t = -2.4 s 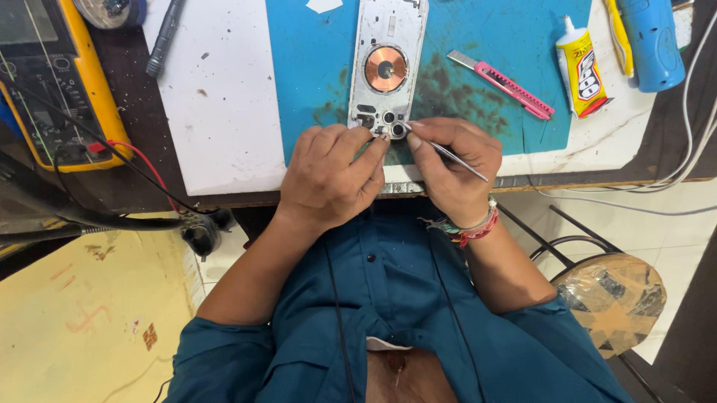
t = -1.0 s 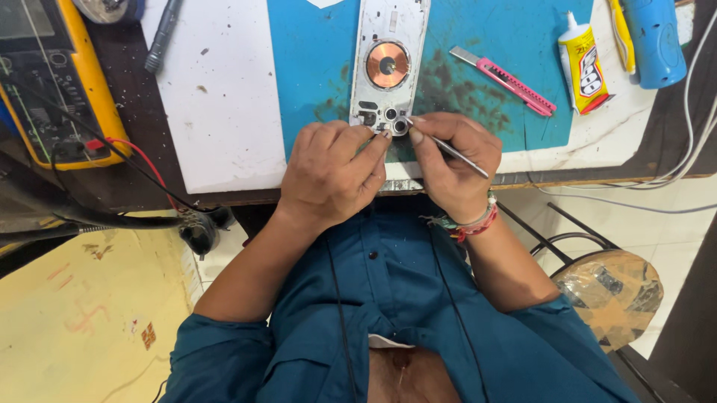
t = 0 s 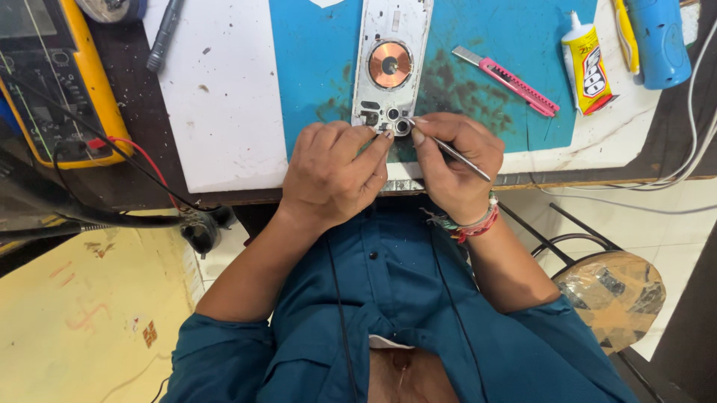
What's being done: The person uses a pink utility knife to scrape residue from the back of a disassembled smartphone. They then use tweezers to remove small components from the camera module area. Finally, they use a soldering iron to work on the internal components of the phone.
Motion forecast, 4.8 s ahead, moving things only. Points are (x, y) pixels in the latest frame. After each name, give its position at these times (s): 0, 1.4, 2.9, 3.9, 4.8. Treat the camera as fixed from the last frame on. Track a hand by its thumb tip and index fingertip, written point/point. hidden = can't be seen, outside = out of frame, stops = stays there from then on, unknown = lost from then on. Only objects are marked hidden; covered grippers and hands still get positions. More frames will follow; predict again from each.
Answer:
metal tweezers: (451, 151) (456, 151) (462, 112) (459, 94) (447, 74)
right hand: (421, 130)/(422, 124) (425, 131)/(426, 124) (420, 113)/(420, 108) (416, 104)/(415, 107) (398, 99)/(401, 100)

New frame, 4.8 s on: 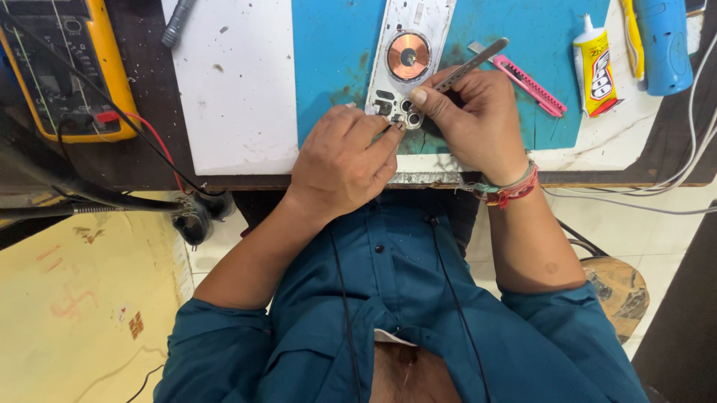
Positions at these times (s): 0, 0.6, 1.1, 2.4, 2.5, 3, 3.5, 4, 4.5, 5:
disassembled smartphone with copper coil: (410, 50) (405, 52) (402, 56) (376, 77) stops
metal tweezers: (463, 72) (488, 124) (473, 156) (462, 156) (465, 156) (458, 155) (458, 153) (465, 149) (458, 155) (460, 154)
left hand: (392, 151)/(399, 127) (387, 160)/(396, 114) (378, 140)/outside (412, 142)/(332, 30) (413, 143)/(333, 32) (409, 142)/(332, 29) stops
right hand: (414, 94)/(415, 95) (457, 116)/(458, 98) (449, 150)/(457, 135) (434, 132)/(438, 126) (436, 133)/(438, 126) (433, 125)/(437, 125) (430, 125)/(436, 127) (434, 118)/(442, 121) (429, 119)/(437, 121) (428, 125)/(433, 123)

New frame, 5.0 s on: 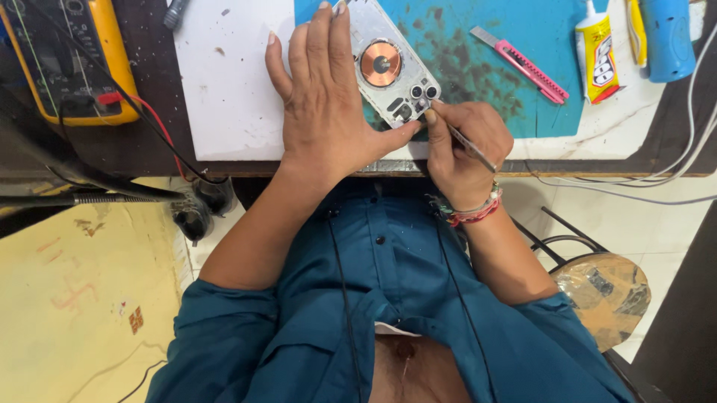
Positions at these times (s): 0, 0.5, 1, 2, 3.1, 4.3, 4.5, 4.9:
disassembled smartphone with copper coil: (379, 59) (397, 71) (407, 60) (420, 79) (419, 60) stops
metal tweezers: (463, 139) (489, 69) stops
blue electric tool with thin metal tip: (669, 29) (669, 29) outside (454, 191) (454, 177) stops
left hand: (412, 126)/(334, 14) (393, 152)/(379, 5) (419, 133)/(367, 34) (376, 127)/(360, 42) (376, 119)/(351, 34) stops
right hand: (431, 110)/(436, 108) (611, 35)/(628, 15) (716, 12)/outside (444, 208)/(444, 170) (439, 188)/(462, 157) (439, 183)/(459, 153) stops

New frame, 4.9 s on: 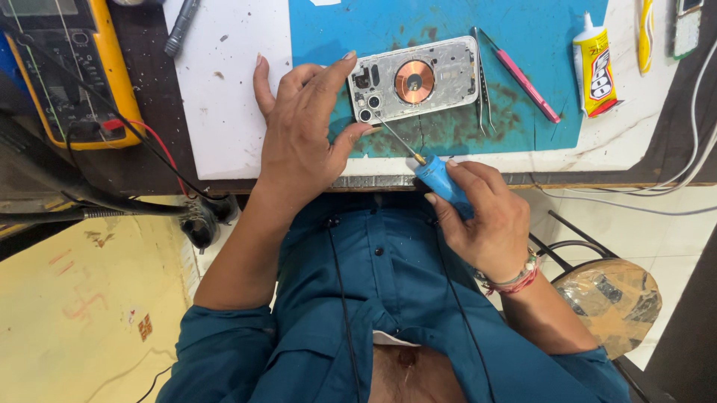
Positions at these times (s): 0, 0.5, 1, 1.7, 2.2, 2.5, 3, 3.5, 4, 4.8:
blue electric tool with thin metal tip: (446, 187) (447, 187) (448, 187) (447, 186) (448, 189) (451, 192) (453, 192) (450, 190) (444, 195) (436, 203)
right hand: (433, 196)/(451, 166) (434, 196)/(452, 168) (435, 194)/(452, 167) (434, 195)/(450, 166) (436, 199)/(453, 170) (438, 201)/(456, 172) (440, 201)/(457, 172) (437, 200)/(454, 171) (430, 204)/(450, 174) (423, 210)/(438, 182)

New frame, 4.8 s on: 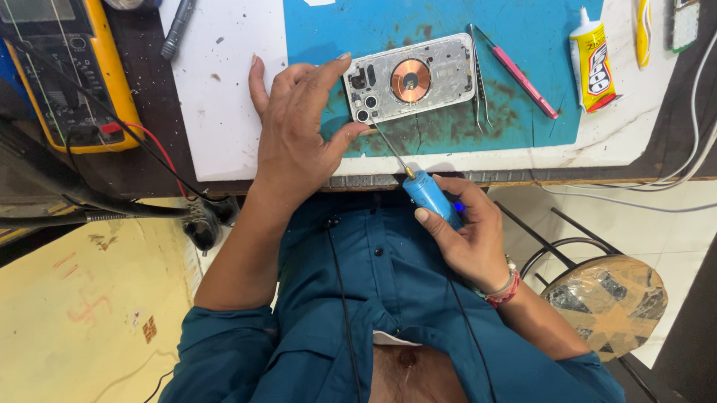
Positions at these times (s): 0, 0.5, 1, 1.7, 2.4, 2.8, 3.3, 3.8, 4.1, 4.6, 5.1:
blue electric tool with thin metal tip: (432, 203) (431, 197) (446, 188) (444, 191) (445, 192) (445, 192) (438, 193) (430, 193) (442, 197) (444, 182) (443, 183)
right hand: (419, 210)/(433, 181) (418, 206)/(434, 178) (431, 197)/(451, 170) (430, 199)/(450, 173) (431, 201)/(450, 171) (432, 202)/(451, 172) (425, 202)/(444, 172) (417, 199)/(438, 170) (428, 207)/(449, 177) (430, 190)/(452, 161) (428, 189)/(450, 161)

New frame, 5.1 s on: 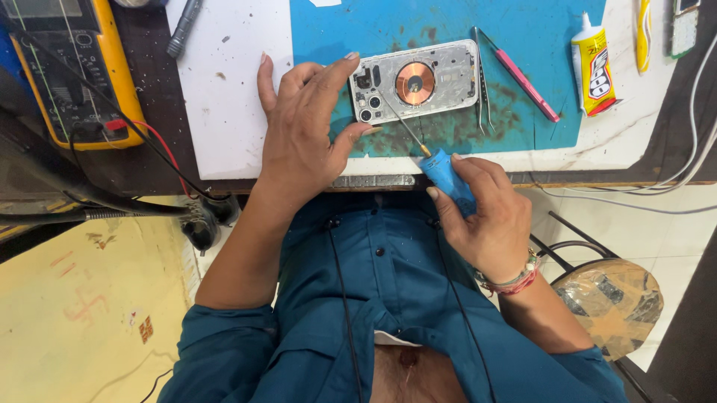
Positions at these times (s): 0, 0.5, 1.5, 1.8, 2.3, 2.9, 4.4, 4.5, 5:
disassembled smartphone with copper coil: (416, 83) (415, 84) (415, 100) stops
blue electric tool with thin metal tip: (449, 184) (448, 182) (449, 180) (450, 178) (452, 192) (451, 192) (497, 186) (503, 184) (525, 184)
left hand: (373, 129)/(351, 56) (373, 130)/(354, 57) (360, 129)/(364, 55) (360, 128)/(366, 53) (362, 127)/(366, 53) (359, 127)/(365, 58) (358, 126)/(365, 67) stops
right hand: (434, 189)/(457, 162) (433, 191)/(455, 161) (434, 191)/(453, 159) (434, 190)/(454, 156) (438, 200)/(458, 171) (438, 202)/(454, 174) (487, 196)/(496, 166) (492, 195)/(501, 164) (516, 196)/(521, 166)

